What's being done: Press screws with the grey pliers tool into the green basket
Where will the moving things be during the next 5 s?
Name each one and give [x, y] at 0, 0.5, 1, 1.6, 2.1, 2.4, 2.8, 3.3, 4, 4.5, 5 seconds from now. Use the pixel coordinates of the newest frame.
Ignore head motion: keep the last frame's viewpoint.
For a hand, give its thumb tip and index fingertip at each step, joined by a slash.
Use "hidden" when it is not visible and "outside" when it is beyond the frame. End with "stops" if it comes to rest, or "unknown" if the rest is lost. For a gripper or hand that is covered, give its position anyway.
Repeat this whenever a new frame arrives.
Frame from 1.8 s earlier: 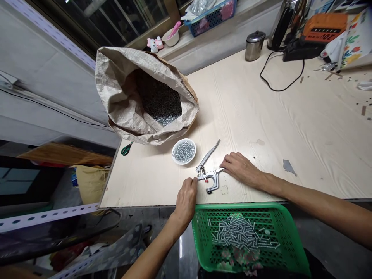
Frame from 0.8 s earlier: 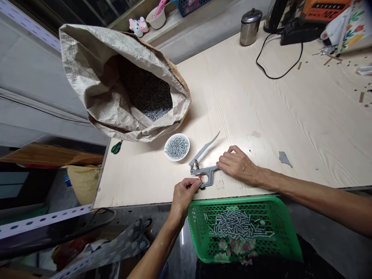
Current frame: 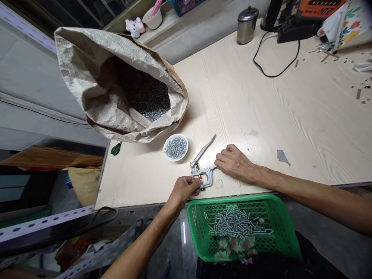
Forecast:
grey metal press pliers: [204, 168] [205, 170] [209, 168] [215, 161] [200, 169] stops
small silver screw: [201, 183] [202, 185] hidden hidden [192, 180] [195, 177] hidden hidden hidden hidden hidden
left hand: [207, 180]/[201, 185] [208, 182]/[201, 187] [214, 175]/[208, 161] [219, 165]/[218, 161] [221, 179]/[221, 176] [194, 173]/[190, 179] [209, 194]/[210, 198] [180, 148]/[184, 148] [175, 171]/[179, 169] [175, 174]/[177, 172] [188, 174]/[188, 176]
right hand: [218, 162]/[220, 166] [221, 172]/[206, 150] [220, 171]/[214, 159] [222, 161]/[222, 156] [217, 141]/[219, 145] [219, 140]/[220, 145] [220, 141]/[219, 145] [219, 140]/[219, 146] [219, 141]/[219, 146] [216, 143]/[218, 145] [212, 171]/[214, 173]

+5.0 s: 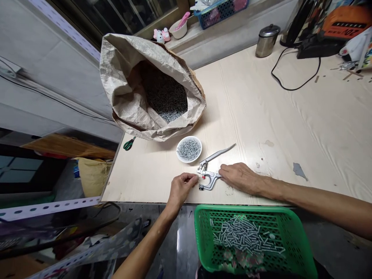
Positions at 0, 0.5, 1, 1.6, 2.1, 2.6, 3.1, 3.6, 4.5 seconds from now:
grey metal press pliers: [211, 172] [210, 174] [210, 174] [210, 175] [211, 176] [211, 175] [211, 175] [223, 169] [210, 177]
small silver screw: [198, 177] [203, 185] [203, 186] [203, 188] stops
left hand: [199, 176]/[198, 178] [205, 182]/[202, 186] [204, 183]/[203, 187] [207, 186]/[203, 190] [209, 187]/[204, 192] [210, 187]/[204, 192] [208, 183]/[203, 187] [227, 176]/[226, 160] [204, 185]/[196, 192]
right hand: [223, 176]/[224, 178] [226, 173]/[225, 179] [225, 174]/[225, 178] [224, 173]/[225, 178] [221, 185]/[216, 166] [225, 180]/[214, 156] [225, 175]/[221, 165] [232, 174]/[228, 162] [223, 177]/[224, 177]

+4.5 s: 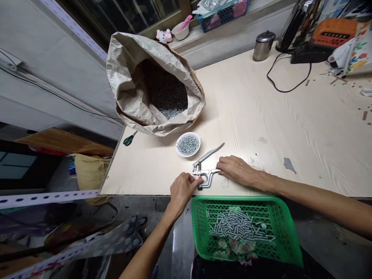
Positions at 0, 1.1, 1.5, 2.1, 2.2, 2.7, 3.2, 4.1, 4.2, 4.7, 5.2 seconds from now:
grey metal press pliers: [207, 170] [208, 162] [208, 162] [208, 163] [208, 163] [209, 163] [208, 164] [208, 167] stops
small silver screw: hidden hidden hidden hidden hidden [195, 174] [203, 175] [202, 180] [203, 180] [203, 183] [203, 184]
left hand: [201, 178]/[194, 185] [194, 146]/[194, 149] [190, 143]/[191, 146] [195, 174]/[198, 169] [195, 175]/[198, 171] [197, 172]/[196, 173] [204, 173]/[201, 174] [209, 178]/[203, 181] [209, 179]/[203, 182] [209, 181]/[204, 185] [205, 180]/[202, 184]
right hand: [219, 171]/[220, 171] [223, 158]/[223, 163] [222, 158]/[223, 162] [223, 158]/[224, 163] [222, 158]/[223, 162] [223, 159]/[224, 164] [223, 161]/[224, 166] [222, 164]/[223, 169] [221, 165]/[222, 170] [222, 174]/[211, 150] [223, 170]/[220, 158]

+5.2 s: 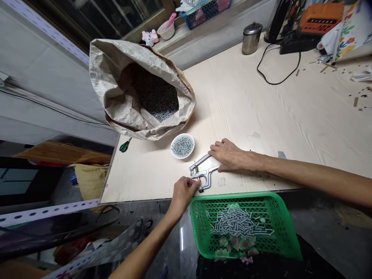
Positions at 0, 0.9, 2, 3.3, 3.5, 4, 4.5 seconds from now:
grey metal press pliers: [205, 170] [210, 164] [204, 165] [203, 166] stops
left hand: [201, 181]/[199, 185] [210, 168]/[207, 158] [202, 187]/[200, 192] [198, 175]/[198, 179] [200, 175]/[199, 179] [199, 174]/[197, 182] [205, 180]/[196, 186]
right hand: [219, 169]/[215, 157] [222, 169]/[213, 155] [217, 163]/[220, 165] stops

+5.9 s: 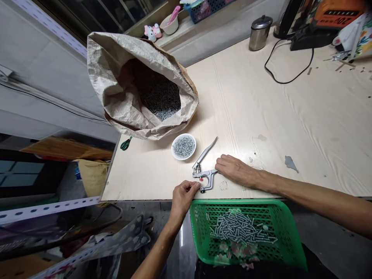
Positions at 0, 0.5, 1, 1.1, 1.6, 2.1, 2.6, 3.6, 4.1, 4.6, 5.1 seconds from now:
grey metal press pliers: [206, 170] [205, 173] [206, 176] [207, 176] [208, 176] [213, 174] [219, 168] [206, 174] [207, 170] [210, 161] [208, 160]
left hand: [200, 182]/[200, 186] [205, 185]/[202, 192] [210, 188]/[197, 198] [211, 188]/[196, 198] [211, 188]/[198, 198] [217, 182]/[214, 163] [221, 172]/[219, 165] [204, 185]/[200, 190] [202, 183]/[197, 190] [204, 197]/[206, 194] [185, 146]/[188, 145]
right hand: [218, 169]/[220, 174] [219, 170]/[220, 174] [218, 174]/[221, 175] [219, 180]/[214, 167] [222, 178]/[215, 158] [224, 176]/[216, 161] [225, 167]/[226, 165] [216, 173]/[218, 174] [218, 168]/[220, 171] [220, 161]/[222, 163] [219, 161]/[221, 163]

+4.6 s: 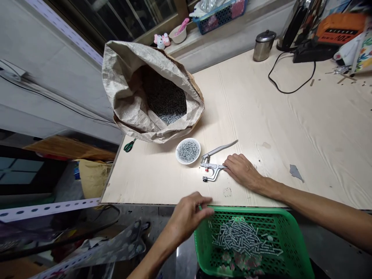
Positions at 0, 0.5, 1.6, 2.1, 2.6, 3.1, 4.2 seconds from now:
grey metal press pliers: [214, 166] [212, 164] [211, 169] [211, 169] [211, 171] [213, 170] [225, 165]
small silver screw: hidden hidden [203, 176] [204, 177] [205, 182] [206, 183] hidden
left hand: [209, 201]/[210, 198] [191, 149]/[193, 149] [203, 175]/[202, 175] [205, 176]/[204, 177] [211, 180]/[206, 183] [211, 181]/[207, 185] [227, 172]/[226, 156]
right hand: [225, 166]/[226, 168] [224, 165]/[225, 168] [225, 168]/[226, 173] [225, 169]/[225, 173] [224, 168]/[226, 172] [224, 179]/[215, 155] [231, 172]/[229, 159]

